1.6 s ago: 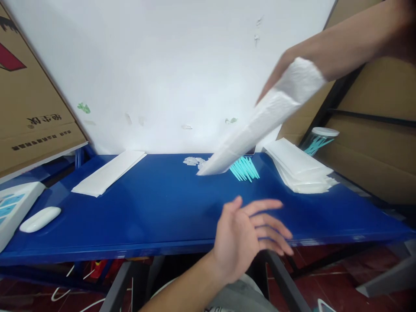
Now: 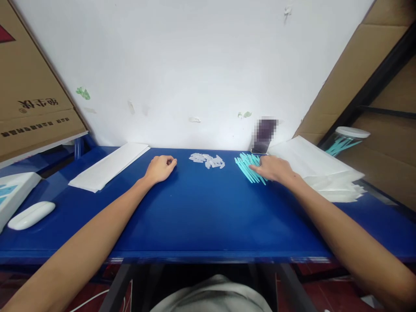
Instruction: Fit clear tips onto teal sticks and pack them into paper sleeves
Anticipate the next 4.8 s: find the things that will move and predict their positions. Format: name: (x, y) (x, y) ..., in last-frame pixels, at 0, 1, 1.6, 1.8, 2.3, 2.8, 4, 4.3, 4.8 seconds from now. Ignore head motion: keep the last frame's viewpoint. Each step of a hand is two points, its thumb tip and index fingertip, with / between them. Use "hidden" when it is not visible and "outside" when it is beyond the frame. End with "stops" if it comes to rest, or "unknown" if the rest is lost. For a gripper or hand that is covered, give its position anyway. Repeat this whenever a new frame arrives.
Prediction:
bunch of teal sticks: (250, 168) (221, 173) (208, 195) (211, 196) (212, 194) (215, 196) stops
left hand: (177, 160)/(175, 168) (171, 150)/(173, 153) (198, 182)/(196, 177) (198, 187)/(197, 180) (201, 199)/(204, 173) (206, 196)/(209, 175) unknown
right hand: (251, 164)/(262, 168) (233, 182)/(236, 185) (219, 197)/(227, 196) (221, 193)/(229, 189) (221, 194)/(221, 195) (219, 193)/(220, 191) (222, 188)/(222, 189) (221, 188)/(218, 190) (220, 191)/(215, 189)

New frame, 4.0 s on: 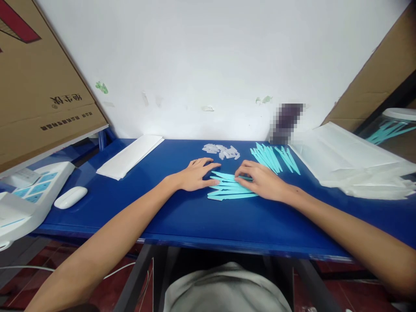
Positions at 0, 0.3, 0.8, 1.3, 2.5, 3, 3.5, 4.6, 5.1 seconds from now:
teal stick: hidden hidden hidden hidden hidden (258, 156) (236, 167) (238, 173) hidden
teal stick: hidden hidden hidden hidden hidden hidden hidden (244, 154) (235, 169)
right hand: (237, 178)/(236, 179) (236, 179)/(232, 181) (235, 181)/(229, 179) (233, 193)/(226, 185) (261, 159)/(268, 157) (265, 162)/(271, 168) (247, 171)/(247, 173) (255, 160)/(254, 163) (243, 169)/(244, 172)

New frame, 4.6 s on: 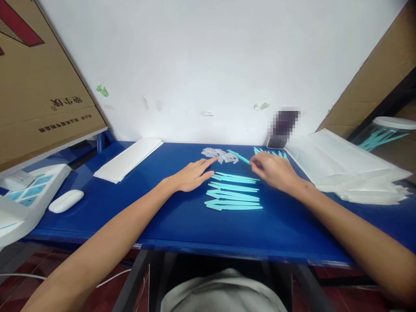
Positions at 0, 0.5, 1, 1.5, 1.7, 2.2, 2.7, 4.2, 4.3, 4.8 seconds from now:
teal stick: (242, 159) (234, 173) (237, 170) (233, 168) (233, 167) (232, 167) (233, 167) (233, 159) (233, 159) (232, 163)
left hand: (214, 172)/(219, 157) (211, 162)/(219, 158) (210, 163)/(210, 165) (213, 164)/(212, 167) (213, 164)/(214, 167) (215, 163)/(218, 161) (209, 162)/(210, 154) (210, 157)/(212, 162) (210, 157)/(212, 162) (214, 158)/(218, 162)
right hand: (254, 165)/(253, 167) (242, 173)/(243, 176) (246, 170)/(249, 174) (245, 172)/(246, 174) (245, 170)/(246, 174) (243, 166)/(245, 163) (245, 176)/(247, 179) (253, 159)/(249, 159) (254, 160)/(249, 159) (249, 164)/(245, 164)

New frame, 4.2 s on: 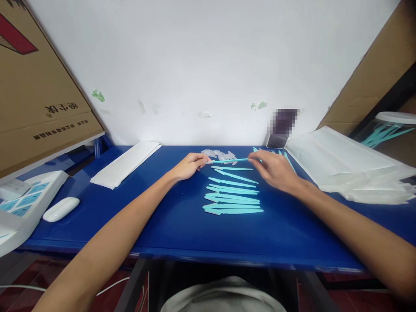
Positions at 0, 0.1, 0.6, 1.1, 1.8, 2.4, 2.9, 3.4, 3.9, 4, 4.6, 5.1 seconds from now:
teal stick: hidden hidden hidden (233, 177) (236, 168) (235, 162) (234, 166) stops
clear plastic tip: hidden hidden hidden hidden (196, 164) (209, 162) (209, 165) (209, 169) (213, 167) (215, 167) hidden hidden
left hand: (208, 160)/(211, 164) (208, 159)/(211, 165) (212, 160)/(216, 165) (206, 164)/(212, 160) (197, 164)/(196, 165) (211, 161)/(209, 158) (211, 179)/(209, 175) (207, 167)/(207, 170) (212, 167)/(213, 170) (214, 165)/(216, 170) (216, 170)/(220, 170) (217, 173)/(220, 174)
right hand: (252, 161)/(248, 161) (253, 161)/(248, 161) (248, 165)/(244, 166) (246, 178)/(247, 178) (249, 169)/(253, 175) (250, 162)/(252, 168) (249, 165)/(252, 170) (247, 165)/(247, 168) (245, 168)/(242, 172) (244, 168)/(241, 172) (245, 175)/(244, 172) (243, 173)/(244, 176)

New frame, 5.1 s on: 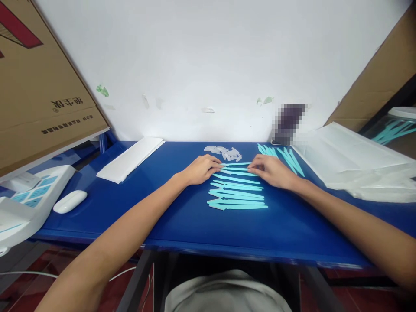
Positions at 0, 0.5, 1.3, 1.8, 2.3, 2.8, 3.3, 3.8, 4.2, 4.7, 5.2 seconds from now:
teal stick: hidden hidden hidden (234, 178) (233, 179) (235, 169) (234, 160) (233, 170) (232, 171) hidden hidden
teal stick: hidden hidden hidden hidden hidden hidden hidden (236, 184) (234, 183) (235, 173) (239, 164)
clear plastic tip: hidden hidden hidden hidden (215, 151) (203, 161) (213, 159) hidden hidden hidden hidden
clear plastic tip: hidden hidden hidden hidden hidden hidden hidden hidden (211, 148) (210, 161) (207, 155)
left hand: (220, 169)/(224, 170) (220, 168)/(225, 167) (219, 165)/(224, 166) (205, 151)/(207, 151) (210, 154)/(215, 150) (203, 159)/(202, 162) (215, 158)/(214, 163) (214, 156)/(213, 166) (210, 152)/(213, 150) (209, 161)/(208, 162) (207, 156)/(208, 155)
right hand: (247, 169)/(248, 172) (247, 169)/(247, 170) (242, 172)/(240, 161) (243, 176)/(243, 175) (247, 180)/(251, 187) (250, 167)/(251, 171) (250, 162)/(250, 167) (246, 173)/(247, 176) (243, 186)/(241, 185) (245, 176)/(247, 180) (249, 169)/(251, 174)

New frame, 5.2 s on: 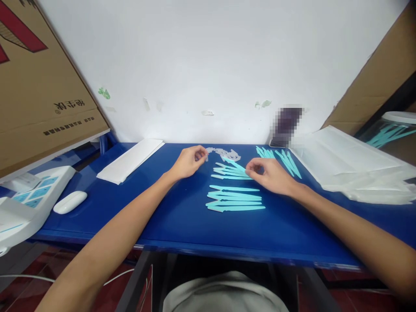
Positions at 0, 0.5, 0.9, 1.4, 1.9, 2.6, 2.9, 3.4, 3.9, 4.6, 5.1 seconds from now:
teal stick: hidden hidden (234, 189) (234, 189) (232, 188) (235, 170) (249, 154) (236, 160) (235, 162) (232, 169) hidden
clear plastic tip: (207, 157) (214, 155) (216, 157) (219, 165) hidden hidden hidden hidden hidden hidden hidden
clear plastic tip: hidden hidden hidden hidden (208, 151) (208, 162) (217, 162) (218, 158) (218, 160) hidden hidden
left hand: (206, 157)/(208, 157) (215, 155)/(213, 153) (217, 157)/(215, 155) (220, 164)/(220, 165) (205, 160)/(208, 152) (206, 161)/(207, 164) (216, 162)/(218, 163) (216, 160)/(216, 159) (217, 161)/(216, 161) (209, 156)/(208, 159) (215, 157)/(222, 157)
right hand: (248, 171)/(250, 176) (245, 170)/(247, 174) (246, 168)/(249, 172) (243, 172)/(242, 175) (242, 189)/(242, 189) (249, 179)/(253, 184) (255, 164)/(255, 168) (254, 165)/(250, 166) (253, 165)/(251, 167) (242, 187)/(241, 186) (241, 192)/(242, 194)

